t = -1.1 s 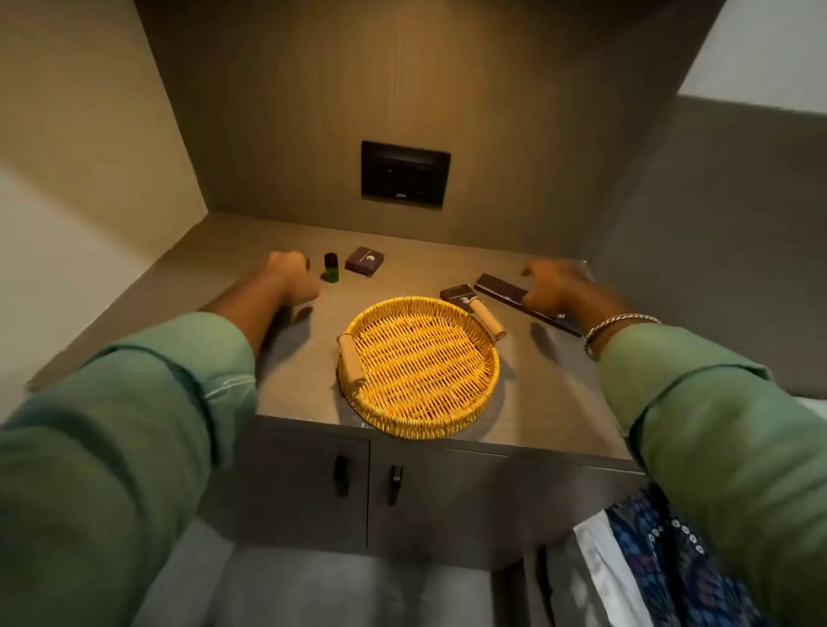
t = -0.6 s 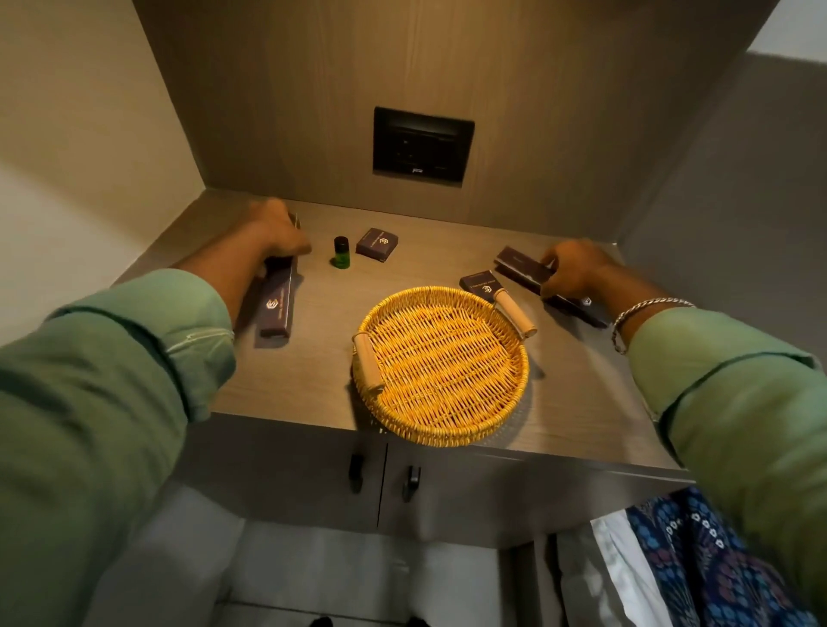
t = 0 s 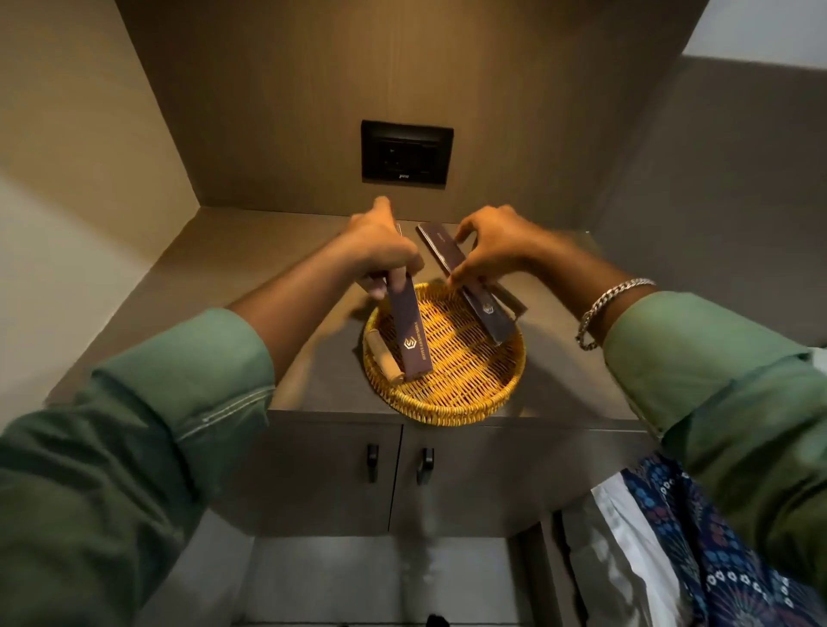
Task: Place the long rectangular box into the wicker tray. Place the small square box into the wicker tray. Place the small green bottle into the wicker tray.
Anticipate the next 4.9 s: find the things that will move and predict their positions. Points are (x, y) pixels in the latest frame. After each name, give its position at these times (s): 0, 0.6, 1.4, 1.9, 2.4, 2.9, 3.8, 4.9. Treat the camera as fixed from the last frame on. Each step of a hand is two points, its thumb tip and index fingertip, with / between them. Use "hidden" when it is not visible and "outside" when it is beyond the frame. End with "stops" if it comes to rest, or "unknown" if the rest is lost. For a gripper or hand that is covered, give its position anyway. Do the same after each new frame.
long brown rectangular box: (406, 317) (403, 342) (405, 327) stops
long brown rectangular box: (465, 282) (468, 313) (469, 305) stops
small brown square box: (376, 244) (376, 244) (382, 243) (423, 226) (446, 312) (443, 321) (437, 337) (437, 337)
small brown square box: hidden hidden (473, 274) (497, 233) (471, 358) (471, 378) (467, 370) (467, 370)
small green bottle with black cap: (342, 255) (342, 255) (342, 255) (342, 255) (342, 255) (342, 255) (342, 257) (422, 301)
left hand: (415, 274)/(401, 225) (408, 292)/(381, 255) (385, 259)/(383, 232) (431, 243)/(432, 213) (464, 329)/(436, 299) (464, 349)/(433, 318) (350, 243)/(349, 236) (439, 314)/(430, 294)
right hand: (450, 284)/(455, 245) (452, 313)/(458, 289) (487, 285)/(467, 267) (508, 253)/(494, 220) (492, 375)/(476, 347) (488, 385)/(475, 373) (498, 297)/(493, 292) (501, 298)/(494, 293)

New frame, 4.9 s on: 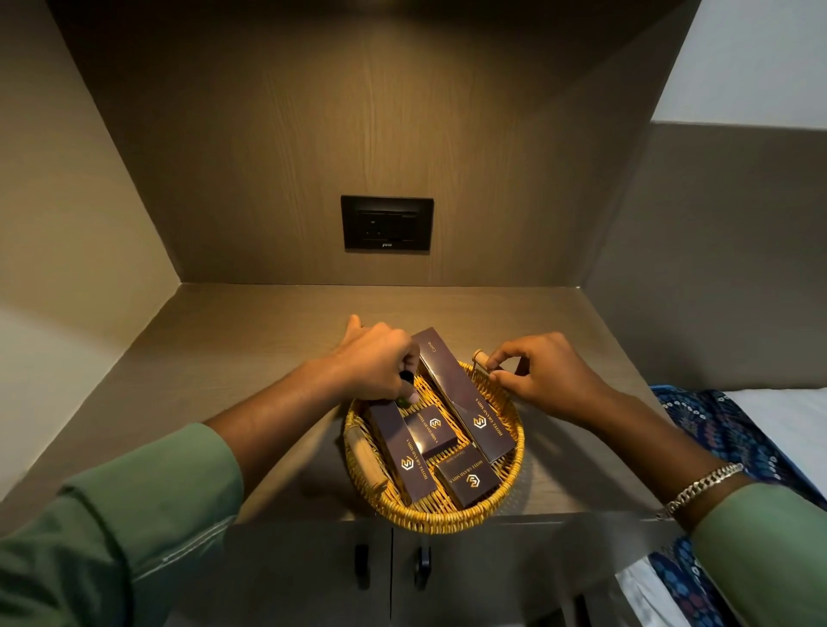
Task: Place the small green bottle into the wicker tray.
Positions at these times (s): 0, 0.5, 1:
small green bottle with black cap: (407, 381) (406, 401) (391, 390)
left hand: (426, 397)/(415, 374) (419, 373)/(407, 359) (345, 405)/(330, 404)
right hand: (491, 375)/(484, 369) (491, 372)/(487, 368) (474, 373)/(478, 374)

